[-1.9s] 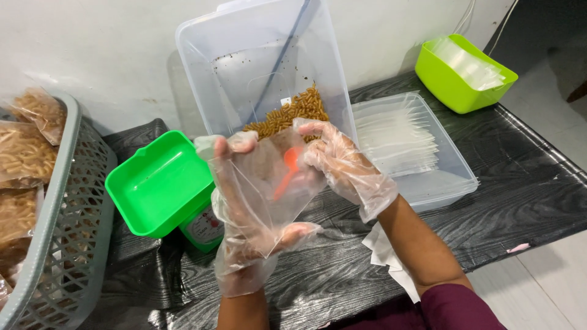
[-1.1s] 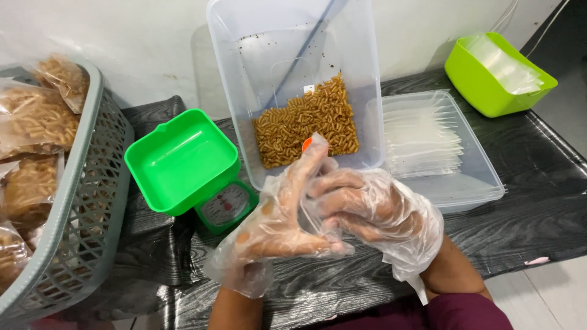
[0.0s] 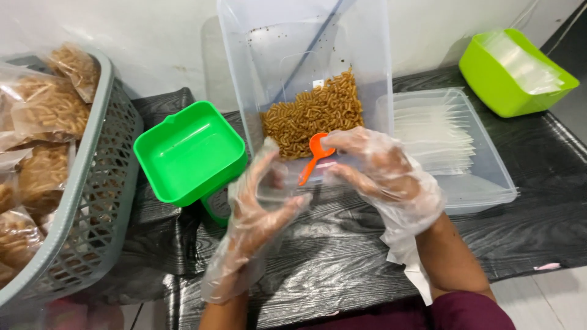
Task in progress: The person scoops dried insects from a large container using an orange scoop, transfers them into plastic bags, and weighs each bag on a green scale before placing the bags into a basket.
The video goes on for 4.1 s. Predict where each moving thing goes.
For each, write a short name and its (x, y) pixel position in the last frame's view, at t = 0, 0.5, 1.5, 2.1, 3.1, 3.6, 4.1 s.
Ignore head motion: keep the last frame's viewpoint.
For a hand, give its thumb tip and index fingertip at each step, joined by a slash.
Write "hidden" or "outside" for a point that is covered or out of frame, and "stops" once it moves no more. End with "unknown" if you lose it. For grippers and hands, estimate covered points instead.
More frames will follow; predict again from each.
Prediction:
small clear plastic bag: (278, 188) (292, 208) (291, 209) (278, 206) (280, 206) (277, 207) (271, 216)
orange plastic scoop: (316, 155) (316, 153) (305, 152) (304, 153) (279, 188) (267, 188) (261, 211)
left hand: (308, 204)/(278, 153) (313, 226)/(285, 184) (310, 217)/(278, 179) (304, 212)/(264, 180) (304, 205)/(260, 176) (298, 209)/(263, 179) (293, 208)/(267, 180)
right hand: (327, 174)/(323, 143) (312, 183)/(308, 171) (308, 160)/(304, 159) (331, 159)/(326, 155) (315, 226)/(313, 231) (314, 236)/(307, 240) (315, 237)/(311, 248)

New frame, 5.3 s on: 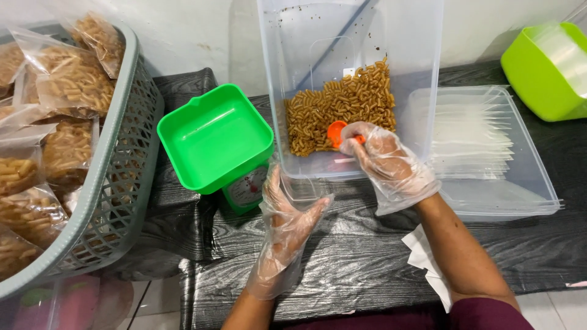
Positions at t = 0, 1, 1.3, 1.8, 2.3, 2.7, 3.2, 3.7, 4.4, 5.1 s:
orange plastic scoop: (345, 136) (332, 141) (346, 145) (329, 163) (341, 134) (312, 145) (324, 148) (332, 154) (386, 119) (365, 131)
right hand: (348, 141)/(341, 139) (353, 133)/(350, 130) (373, 148)/(363, 140) (359, 198)/(351, 196) (348, 142)/(337, 138) (321, 150)/(314, 147) (342, 133)/(335, 138) (367, 183)/(352, 180) (380, 146)/(364, 139) (368, 135)/(360, 137)

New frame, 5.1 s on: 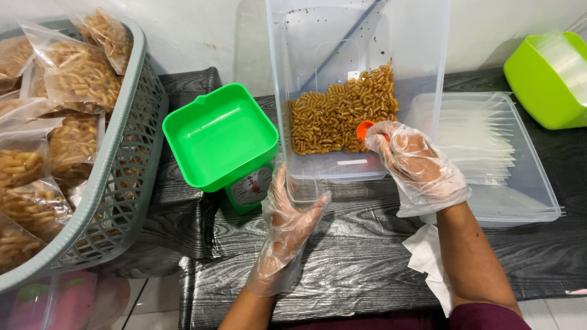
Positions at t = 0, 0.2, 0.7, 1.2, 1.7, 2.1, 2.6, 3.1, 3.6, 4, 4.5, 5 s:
orange plastic scoop: (369, 132) (354, 138) (318, 146) (337, 144) (324, 165) (331, 126) (308, 144) (328, 138) (329, 146) (339, 139) (310, 143) (321, 146)
right hand: (371, 136)/(363, 137) (359, 140)/(351, 139) (327, 155)/(321, 151) (366, 132)/(358, 136) (362, 206)/(347, 198) (336, 143)/(327, 137) (320, 148)/(311, 145) (359, 131)/(348, 135) (375, 180)/(353, 173) (348, 140)/(337, 136) (324, 146)/(317, 145) (347, 125)/(336, 133)

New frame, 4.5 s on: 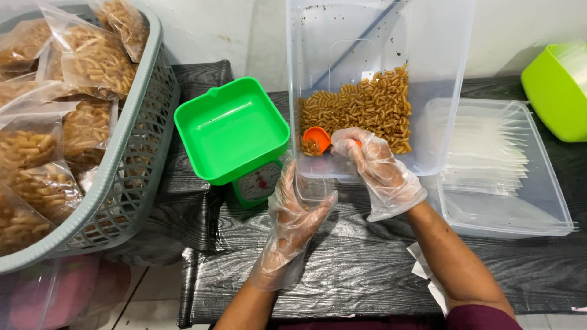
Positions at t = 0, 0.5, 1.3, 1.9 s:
small clear plastic bag: (312, 188) (312, 189) (313, 186) (325, 201)
orange plastic scoop: (327, 141) (341, 145) (344, 164) (351, 143)
left hand: (335, 198)/(297, 159) (337, 197)/(298, 158) (334, 196)/(291, 160) (354, 219)/(303, 167)
right hand: (340, 145)/(333, 143) (370, 124)/(356, 132) (397, 195)/(374, 196) (369, 137)/(362, 129)

